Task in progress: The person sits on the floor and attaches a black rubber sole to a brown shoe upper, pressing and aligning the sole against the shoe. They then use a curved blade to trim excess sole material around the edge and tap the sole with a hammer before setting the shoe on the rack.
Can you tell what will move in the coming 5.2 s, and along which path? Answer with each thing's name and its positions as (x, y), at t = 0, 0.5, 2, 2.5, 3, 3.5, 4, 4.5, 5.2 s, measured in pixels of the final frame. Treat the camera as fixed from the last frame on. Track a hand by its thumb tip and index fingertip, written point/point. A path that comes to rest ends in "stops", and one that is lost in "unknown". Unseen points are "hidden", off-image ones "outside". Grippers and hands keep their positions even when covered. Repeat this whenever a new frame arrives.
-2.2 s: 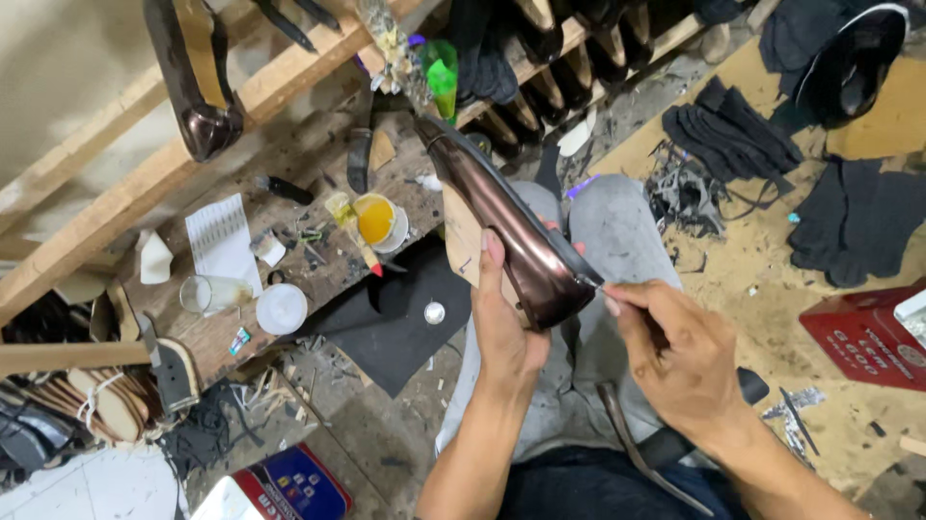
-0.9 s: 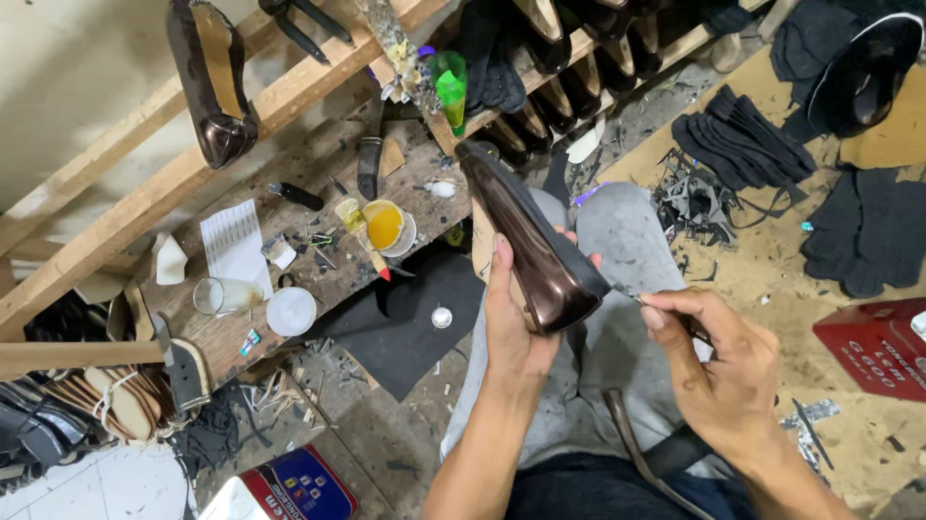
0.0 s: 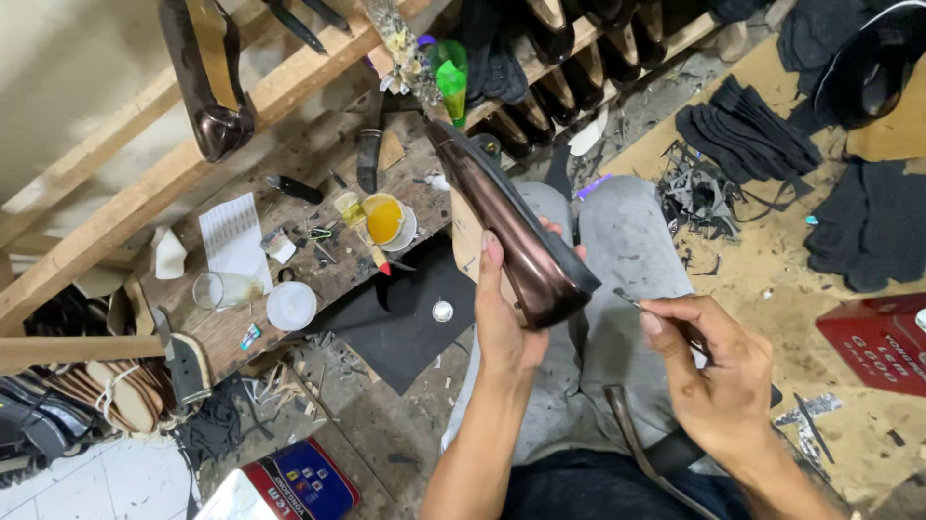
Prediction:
brown shoe with black sole: (512, 231) (511, 230) (530, 210) (596, 213) (584, 275) (583, 268) (581, 263) (589, 258) (547, 269)
thin metal tool: (634, 302) (638, 303) (644, 274) (662, 239) (681, 232) (685, 204) (690, 208) (691, 213) (428, 178)
cobbler's hammer with black handle: (671, 451) (671, 451) (671, 451) (671, 451) (671, 451) (671, 451) (671, 451) (671, 451) (691, 452)
left hand: (486, 236)/(530, 216) (482, 235)/(530, 215) (514, 270)/(510, 232) (552, 281)/(544, 206) (539, 293)/(519, 243) (526, 292)/(486, 242) (535, 277)/(493, 226) (535, 286)/(496, 221) (526, 314)/(477, 276)
right hand: (651, 315)/(651, 303) (654, 322)/(650, 310) (657, 286)/(647, 273) (677, 258)/(659, 251) (699, 229)/(686, 225) (697, 197)/(687, 197) (704, 201)/(697, 199) (698, 212)/(694, 205) (431, 172)/(420, 167)

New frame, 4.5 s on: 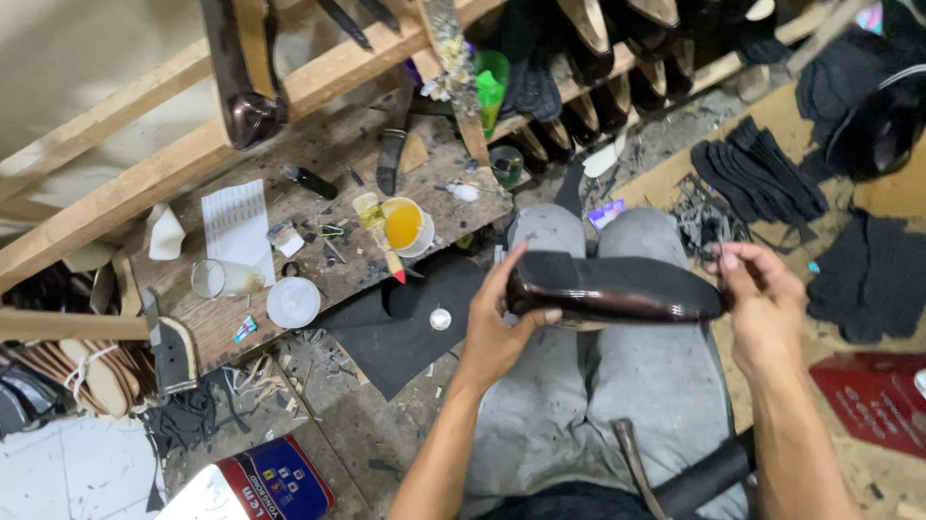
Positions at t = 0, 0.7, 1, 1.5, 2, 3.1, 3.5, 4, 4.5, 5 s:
brown shoe with black sole: (613, 290) (574, 299) (568, 287) (595, 236) (623, 231) (606, 227) (617, 229) (619, 232) (619, 227) (626, 228)
thin metal tool: (715, 254) (444, 185) (444, 177) (445, 166) stops
cobbler's hammer with black handle: (697, 480) (698, 488) (698, 491) (698, 494) outside (707, 274) (830, 310) (764, 283) (774, 282) (603, 284)
left hand: (559, 315)/(525, 244) (547, 342)/(499, 297) (543, 330)/(493, 287) (526, 247)/(510, 219) (557, 223)/(547, 202) (554, 216)/(546, 194) (550, 215)/(542, 196) (549, 215)/(542, 195) (565, 225)/(547, 191) (572, 253)/(546, 196)
right hand: (725, 256)/(721, 248) (456, 182)/(444, 175) (422, 185)/(412, 168) (743, 489)/(709, 451) (920, 422)/(878, 385) (671, 294)/(673, 273) (748, 302)/(751, 298) (733, 295)/(738, 331) (753, 304)/(757, 330) (577, 287)/(572, 275)

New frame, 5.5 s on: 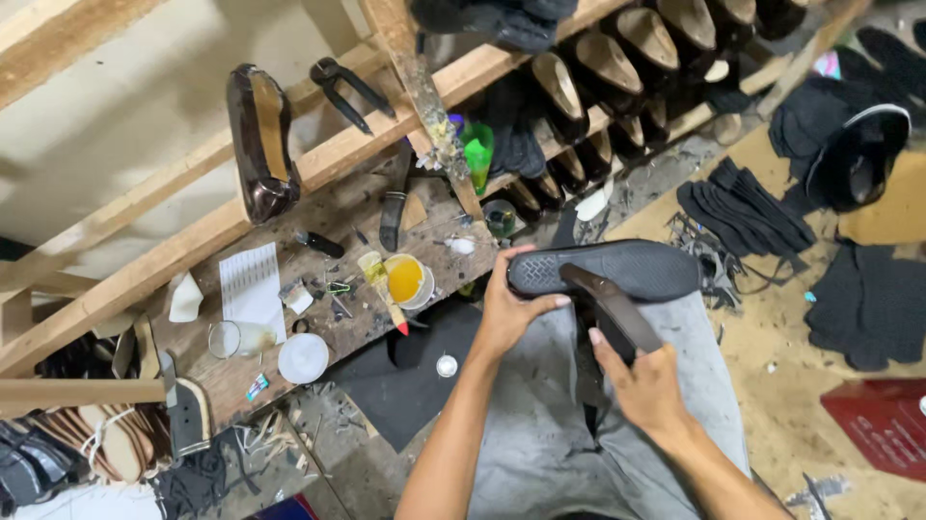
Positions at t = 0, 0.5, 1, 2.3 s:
brown shoe with black sole: (605, 270) (582, 284) (569, 310) (566, 363)
cobbler's hammer with black handle: (616, 324) outside outside outside
left hand: (564, 301)/(532, 251) (576, 333)/(531, 256) (585, 356)/(534, 268) (501, 298)/(505, 258)
right hand: (600, 344)/(606, 340) (730, 453)/(731, 437) (593, 382)/(633, 302) (594, 432)/(611, 387)

